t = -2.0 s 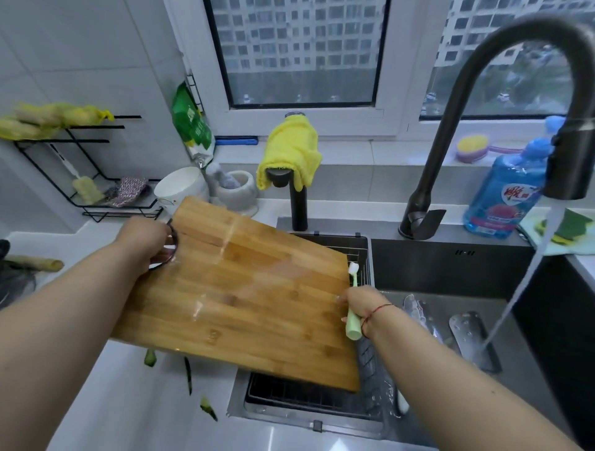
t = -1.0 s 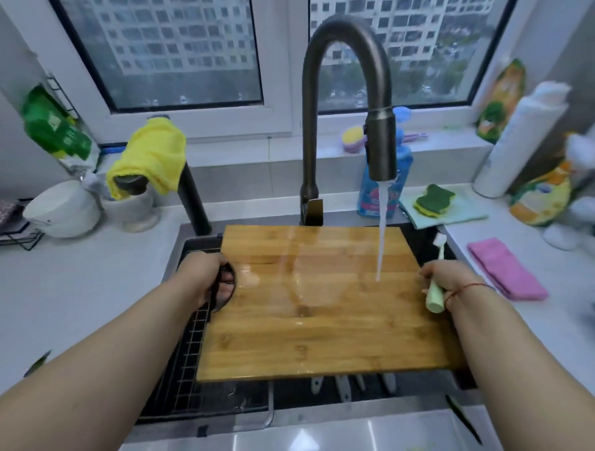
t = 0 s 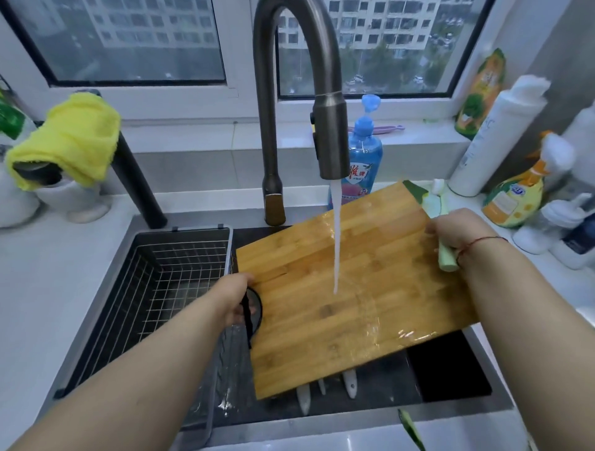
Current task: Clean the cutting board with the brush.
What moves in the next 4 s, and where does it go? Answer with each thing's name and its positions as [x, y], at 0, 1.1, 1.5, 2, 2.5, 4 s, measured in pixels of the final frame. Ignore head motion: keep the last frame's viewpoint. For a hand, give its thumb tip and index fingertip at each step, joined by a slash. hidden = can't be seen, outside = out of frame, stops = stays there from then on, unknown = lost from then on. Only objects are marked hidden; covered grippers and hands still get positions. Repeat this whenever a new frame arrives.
bamboo cutting board: [351, 290] [322, 288] [278, 287] [230, 292] [184, 296] [137, 317]
light green toothbrush: [443, 232] [423, 277] [385, 289] [334, 296] [283, 295] [201, 323]
left hand: [251, 276]/[255, 290] [222, 224]/[220, 246] [163, 211]/[169, 230] [66, 238]/[87, 244] outside outside
right hand: [429, 230]/[433, 230] [413, 277]/[418, 271] [375, 288]/[379, 283] [318, 299]/[324, 293] [265, 293]/[271, 291] [192, 318]/[196, 315]

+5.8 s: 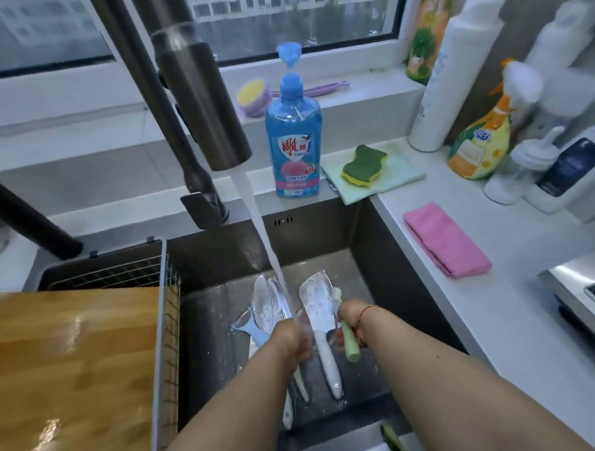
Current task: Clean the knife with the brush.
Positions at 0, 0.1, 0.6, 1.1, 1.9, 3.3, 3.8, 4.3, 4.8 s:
light green toothbrush: [346, 327] [345, 332] [340, 345] [341, 313] [324, 350] [331, 330] [339, 305] [331, 305] [334, 317]
white-handled cleaver: [321, 325] [321, 325] [322, 325] [307, 328] [293, 350] [296, 326] [299, 325] [295, 322] [286, 315]
left hand: [301, 331]/[305, 329] [305, 326]/[309, 332] [318, 328]/[330, 338] [302, 342]/[307, 347] [287, 368]/[279, 376] [293, 346]/[282, 352] [295, 345]/[284, 351] [290, 341]/[279, 348] [283, 334]/[275, 338]
right hand: [340, 318]/[336, 317] [339, 321]/[338, 320] [333, 338]/[329, 342] [341, 308]/[337, 312] [341, 346]/[309, 338] [331, 328]/[325, 330] [344, 305]/[330, 303] [339, 304]/[326, 303] [334, 313]/[325, 315]

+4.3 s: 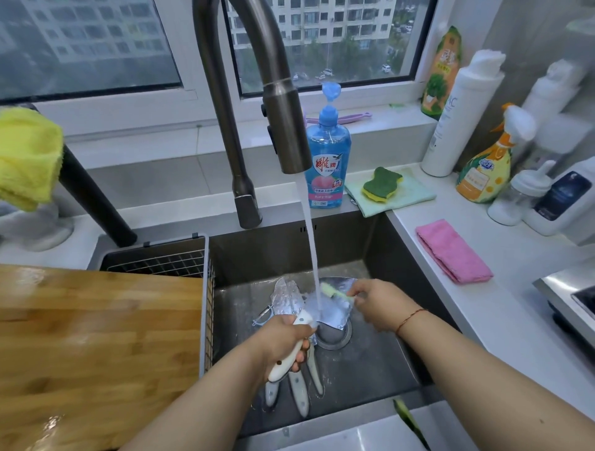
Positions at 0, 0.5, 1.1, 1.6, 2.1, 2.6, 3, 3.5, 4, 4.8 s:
light green toothbrush: [351, 299] [355, 308] [367, 319] [374, 321] [356, 327] [350, 326] [382, 294] [375, 318] [386, 303] [330, 333]
white-handled cleaver: [319, 313] [311, 307] [315, 317] [328, 319] [328, 318] [331, 315] [338, 314] [322, 303] [329, 309] [292, 312]
left hand: [316, 327]/[306, 332] [310, 321]/[302, 324] [309, 323]/[312, 329] [312, 353]/[314, 333] [309, 352]/[319, 332] [311, 349]/[319, 328] [313, 347]/[321, 323] [302, 341]/[307, 320] [306, 349]/[314, 330] [286, 330]/[291, 334]
right hand: [359, 298]/[347, 298] [355, 305]/[347, 306] [369, 317]/[360, 316] [375, 321]/[362, 312] [360, 326]/[348, 320] [355, 324]/[344, 321] [381, 296]/[375, 290] [373, 319]/[366, 309] [384, 304]/[378, 296] [331, 335]/[321, 324]

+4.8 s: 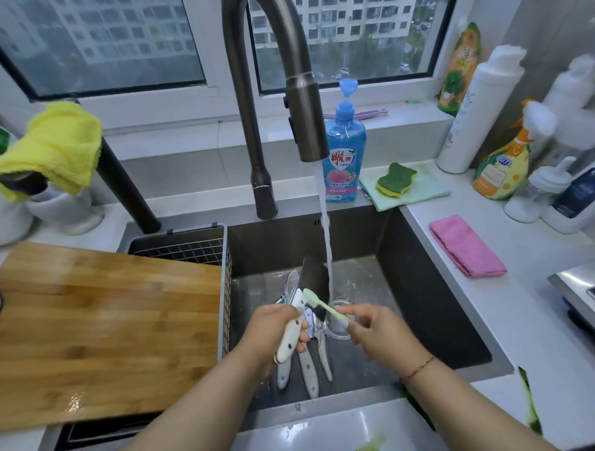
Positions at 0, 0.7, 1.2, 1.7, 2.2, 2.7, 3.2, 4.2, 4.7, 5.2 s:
light green toothbrush: [341, 318] [333, 299] [266, 288] [269, 295] [291, 297] [326, 289] [334, 308] [319, 336] [356, 300] [361, 298]
white-handled cleaver: [305, 298] [277, 293] [178, 281] [189, 315] [196, 328] [201, 321] stops
light blue peeler: [308, 319] [308, 319] [308, 319] [308, 319] [308, 319] [308, 319] [308, 319] [285, 315] [316, 314] [316, 309]
left hand: [299, 313]/[304, 318] [282, 303]/[277, 317] [177, 299]/[181, 303] [188, 329]/[185, 332] [194, 334]/[179, 347] [296, 302]/[300, 311] [315, 305]/[319, 307] [289, 313]/[298, 318] [313, 313]/[306, 325] [314, 308]/[297, 316]
right hand: [342, 320]/[333, 309] [332, 299]/[325, 295] [268, 287]/[260, 280] [269, 292]/[261, 286] [292, 291]/[284, 286] [328, 287]/[319, 285] [337, 303]/[331, 301] [323, 331]/[319, 338] [359, 301]/[358, 302] [365, 294]/[358, 290]

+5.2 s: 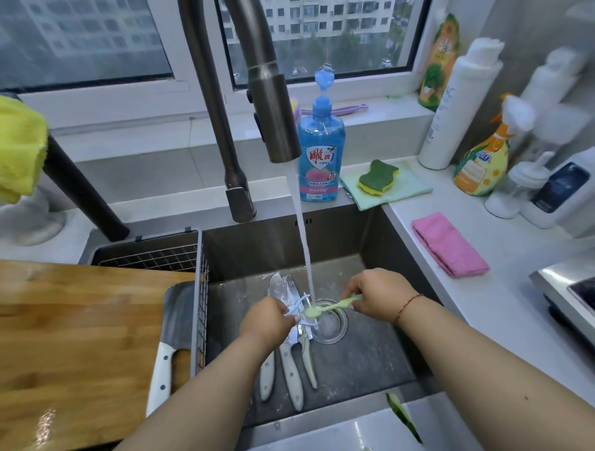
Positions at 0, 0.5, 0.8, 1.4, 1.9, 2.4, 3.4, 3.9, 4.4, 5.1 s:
light green toothbrush: [344, 303] [347, 297] [350, 297] [337, 307] [339, 308] [345, 303] [324, 287] [286, 283] [256, 292] [302, 290]
light blue peeler: [297, 315] [300, 315] [300, 314] [300, 313] [295, 315] [298, 315] [285, 304] [224, 293] [131, 342] [140, 360]
left hand: [296, 315]/[278, 325] [297, 315]/[282, 325] [299, 313]/[286, 322] [294, 292]/[313, 311] [273, 285]/[306, 306] [296, 301]/[303, 316] [280, 295]/[291, 305] [223, 285]/[222, 286] [124, 350]/[128, 346] [258, 301]/[263, 307]
right hand: [348, 299]/[340, 295] [352, 298]/[345, 291] [355, 299]/[348, 292] [340, 311]/[338, 306] [339, 314]/[337, 311] [346, 306]/[347, 308] [331, 287]/[328, 288] [291, 283]/[288, 286] [260, 290]/[260, 292] [306, 292]/[304, 294]

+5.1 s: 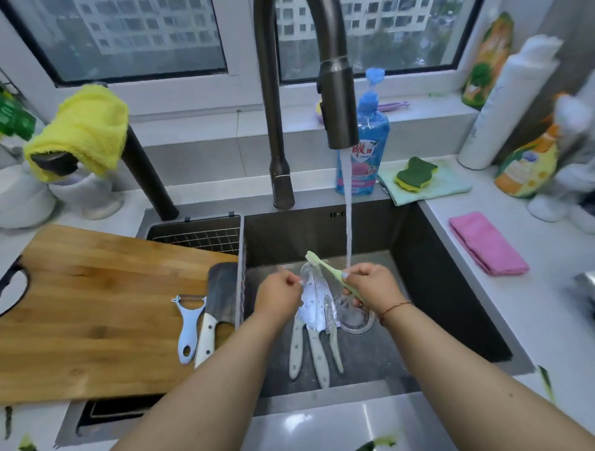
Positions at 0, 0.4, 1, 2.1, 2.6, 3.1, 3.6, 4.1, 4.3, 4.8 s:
light green toothbrush: [339, 275] [364, 289] [373, 303] [382, 297] [381, 294] [391, 290] [384, 291] [388, 289] [378, 296] [384, 299]
small white-handled paring knife: [333, 330] [333, 330] [334, 330] [342, 302] [345, 293] [352, 293] [348, 288] [343, 285] [343, 286] [349, 288]
left hand: [297, 283]/[302, 288] [334, 298]/[339, 298] [342, 339]/[338, 337] [337, 304]/[343, 308] [337, 295]/[346, 301] [346, 307]/[342, 296] [341, 306]/[336, 294] [338, 302]/[333, 289] [337, 303]/[332, 292] [342, 307]/[340, 293]
right hand: [343, 277]/[341, 279] [368, 288]/[366, 290] [374, 298]/[377, 308] [386, 301]/[381, 297] [386, 299]/[383, 297] [393, 295]/[393, 296] [384, 294]/[383, 295] [388, 293]/[386, 290] [378, 302]/[377, 300] [387, 306]/[386, 302]

